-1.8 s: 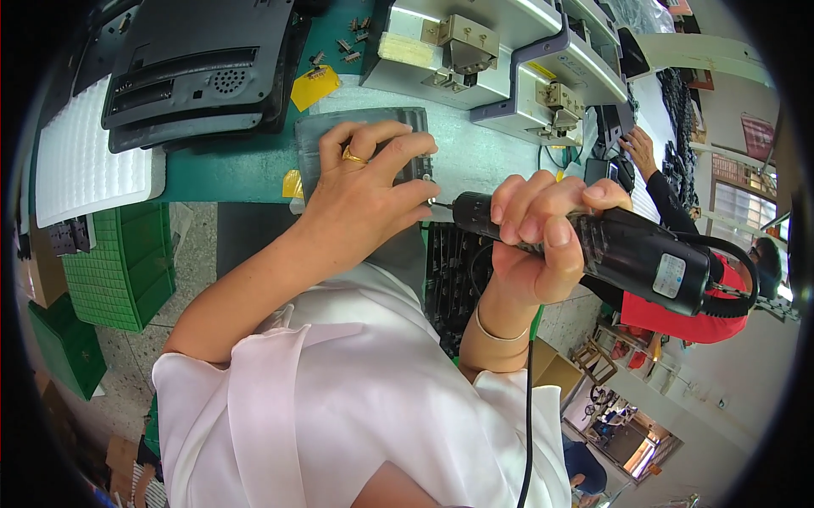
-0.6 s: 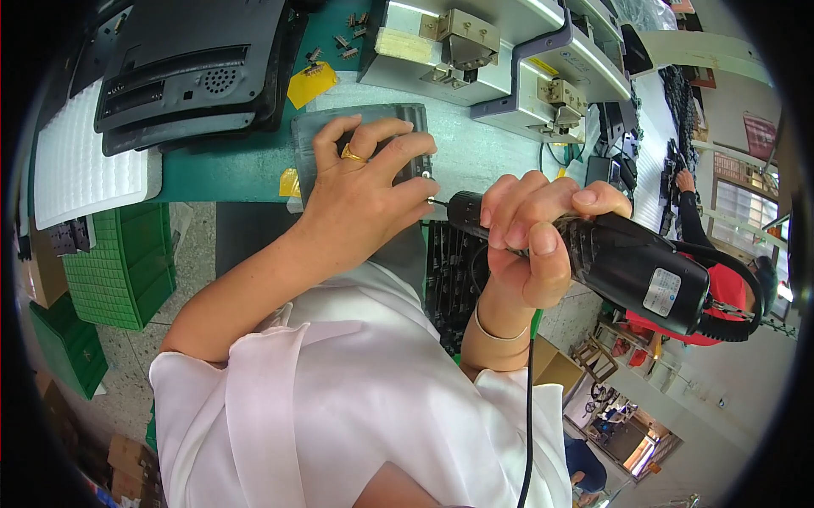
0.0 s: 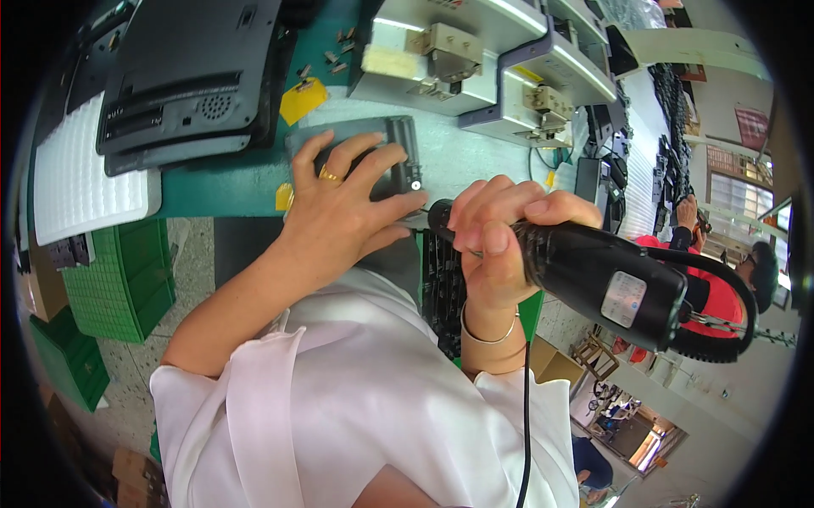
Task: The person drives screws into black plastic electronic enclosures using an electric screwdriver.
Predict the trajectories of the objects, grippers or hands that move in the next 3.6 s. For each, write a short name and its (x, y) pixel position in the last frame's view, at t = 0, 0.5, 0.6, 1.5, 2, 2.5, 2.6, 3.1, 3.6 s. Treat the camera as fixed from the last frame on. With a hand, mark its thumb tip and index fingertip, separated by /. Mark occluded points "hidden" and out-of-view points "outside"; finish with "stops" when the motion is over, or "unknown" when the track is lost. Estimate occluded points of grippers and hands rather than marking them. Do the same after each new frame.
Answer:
black electric screwdriver: (566, 263) (655, 227) (653, 217) (660, 182) (647, 196) (548, 219) (542, 218) (522, 220) (558, 241)
left hand: (394, 233)/(415, 204) (389, 236)/(411, 206) (389, 234)/(409, 206) (380, 242)/(404, 208) (348, 243)/(358, 210) (346, 239)/(359, 217) (346, 239)/(359, 217) (352, 235)/(361, 210) (358, 232)/(361, 208)
right hand: (487, 223)/(545, 204) (663, 192)/(689, 189) (662, 182)/(687, 180) (649, 133)/(672, 132) (659, 172)/(672, 150) (477, 196)/(529, 152) (467, 195)/(520, 152) (422, 199)/(486, 149) (497, 220)/(561, 178)

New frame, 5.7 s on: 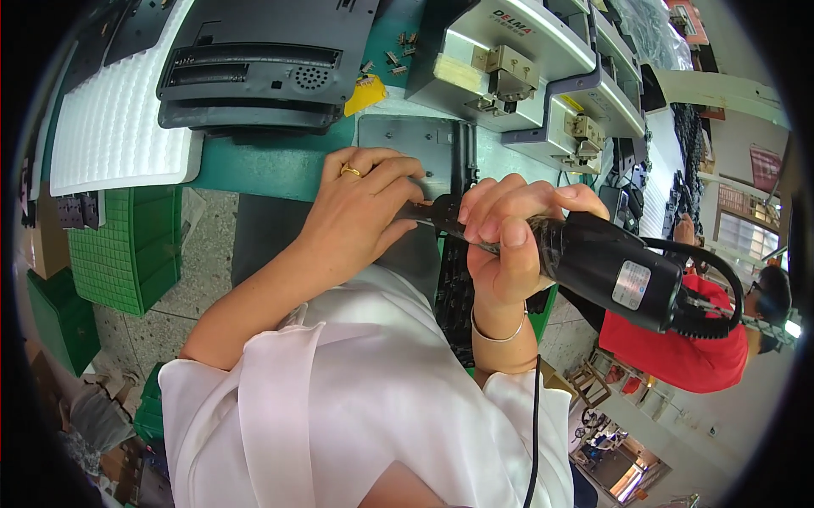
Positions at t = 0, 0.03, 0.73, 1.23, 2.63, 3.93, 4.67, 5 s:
black electric screwdriver: (560, 251) (556, 252) (542, 239) (635, 295) (602, 248) (641, 192) (657, 167) (662, 161)
black plastic enclosure panel: (413, 165) (414, 165) (415, 163) (453, 197) (280, 18) (256, 24) stops
black plastic enclosure panel: hidden hidden hidden hidden hidden hidden (151, 272) (327, 263)
left hand: (404, 227)/(412, 203) (405, 227)/(413, 203) (378, 221)/(392, 198) (422, 253)/(448, 253) (332, 120)/(306, 66) unknown
right hand: (508, 219)/(573, 186) (504, 221)/(572, 189) (474, 206)/(535, 194) (656, 292)/(672, 274) (599, 232)/(625, 210) (655, 176)/(677, 151) (650, 126)/(679, 111) (644, 110)/(676, 100)

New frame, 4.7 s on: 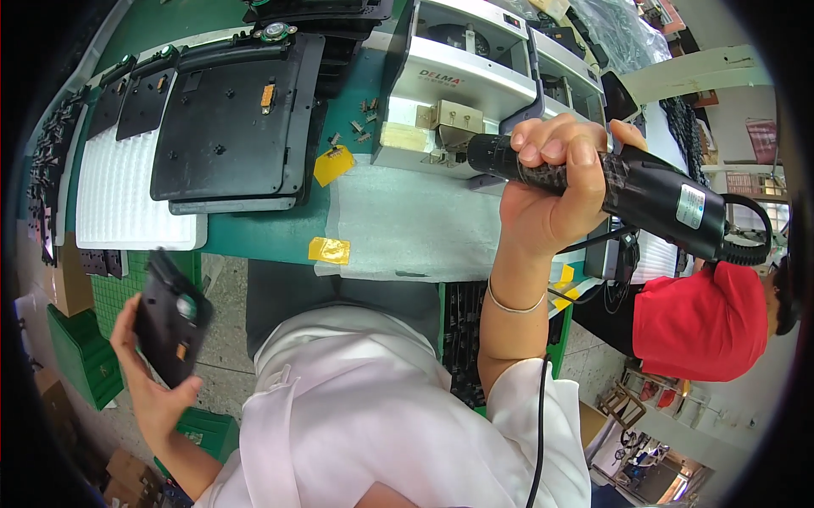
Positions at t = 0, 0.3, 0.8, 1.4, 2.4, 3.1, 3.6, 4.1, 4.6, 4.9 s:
black electric screwdriver: (604, 184) (608, 176) (593, 101) (579, 249) (551, 272) (609, 189) (592, 118) (569, 278) (559, 284) (553, 294)
black plastic enclosure panel: (172, 320) (310, 315) (389, 248) (386, 235) (385, 231) (385, 226) stops
left hand: (196, 373)/(122, 298) (306, 380)/(271, 285) (367, 294)/(393, 223) (404, 295)/(429, 279) (401, 284)/(429, 276) (410, 275)/(435, 261) (408, 278)/(433, 259) (411, 272)/(433, 252) stops
right hand: (584, 145)/(623, 115) (573, 130)/(615, 105) (539, 50)/(566, 38) (551, 223)/(588, 183) (478, 243)/(536, 224) (592, 141)/(636, 119) (545, 87)/(580, 51) (541, 263)/(583, 217) (524, 270)/(571, 229) (514, 278)/(561, 247)

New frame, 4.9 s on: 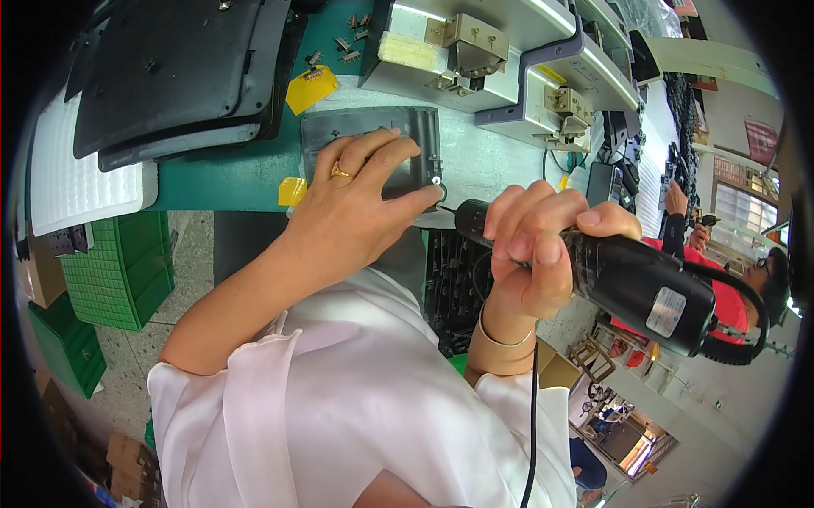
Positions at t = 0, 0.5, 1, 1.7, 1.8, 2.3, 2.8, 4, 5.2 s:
black electric screwdriver: (591, 264) (620, 262) (668, 234) (683, 193) (686, 188) (600, 250) (563, 242) (672, 234) (553, 269)
left hand: (402, 220)/(432, 195) (397, 227)/(428, 201) (392, 223)/(427, 197) (386, 227)/(424, 196) (376, 230)/(411, 195) (359, 230)/(376, 203) (363, 232)/(377, 208) (369, 226)/(380, 202) (379, 224)/(384, 202)
right hand: (551, 240)/(600, 208) (613, 252)/(657, 217) (680, 206)/(700, 204) (681, 157)/(705, 153) (679, 149)/(702, 141) (589, 243)/(624, 179) (492, 213)/(553, 163) (684, 201)/(708, 200) (516, 251)/(576, 196)

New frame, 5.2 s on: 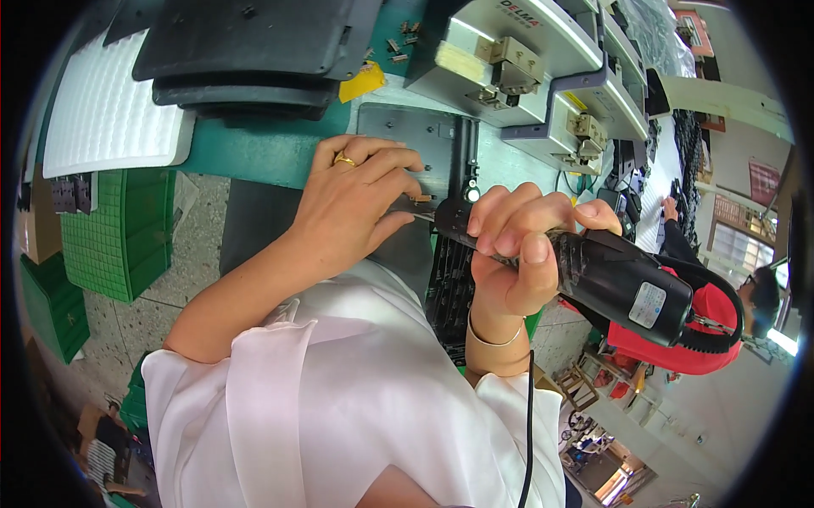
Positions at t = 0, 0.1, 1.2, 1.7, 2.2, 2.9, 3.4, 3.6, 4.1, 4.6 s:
black electric screwdriver: (572, 264) (569, 264) (559, 249) (569, 253) (566, 250) (617, 281) (606, 223) (598, 225) stops
black plastic enclosure panel: (413, 155) (414, 156) (416, 153) (414, 156) (414, 156) (415, 158) (446, 199) outside outside outside
left hand: (401, 220)/(410, 199) (402, 220)/(411, 199) (402, 222)/(416, 194) (402, 223)/(414, 204) (402, 221)/(411, 205) (388, 216)/(401, 203) (363, 297)/(405, 322) (102, 88)/(88, 52) unknown
right hand: (545, 243)/(594, 205) (541, 238)/(591, 201) (557, 240)/(609, 198) (558, 229)/(605, 198) (524, 229)/(581, 192) (616, 265)/(645, 241) (577, 216)/(614, 191) (590, 239)/(616, 200) (582, 226)/(612, 200) (581, 220)/(606, 198)

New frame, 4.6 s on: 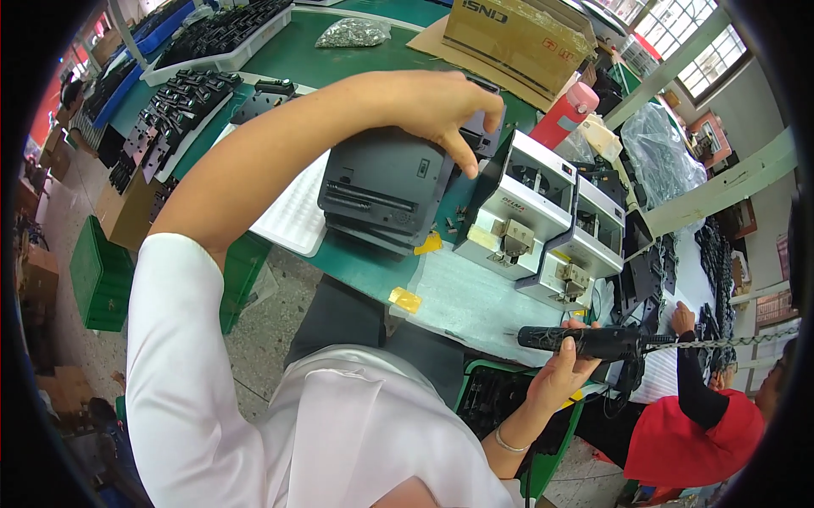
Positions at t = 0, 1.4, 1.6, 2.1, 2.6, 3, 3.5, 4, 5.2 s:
black electric screwdriver: (585, 342) (603, 331) (627, 334) (642, 324) (602, 279) (596, 275) (582, 227) (591, 331) (566, 334)
black plastic enclosure panel: hidden (298, 122) (302, 121) (271, 132) (222, 242) (256, 310) (436, 338) (449, 311) (447, 310)
left hand: (472, 168)/(481, 125) (306, 145)/(275, 108) (303, 138)/(277, 101) (260, 157)/(229, 130) (215, 278)/(187, 247) (260, 359)/(220, 314) (406, 373)/(415, 338) (419, 345)/(439, 317) (471, 347)/(478, 341)
right hand: (568, 340)/(595, 324) (603, 325)/(635, 299) (628, 307)/(668, 301) (651, 303)/(673, 294) (587, 248)/(621, 237) (585, 245)/(616, 232) (580, 213)/(595, 191) (591, 316)/(616, 289) (556, 315)/(590, 300)

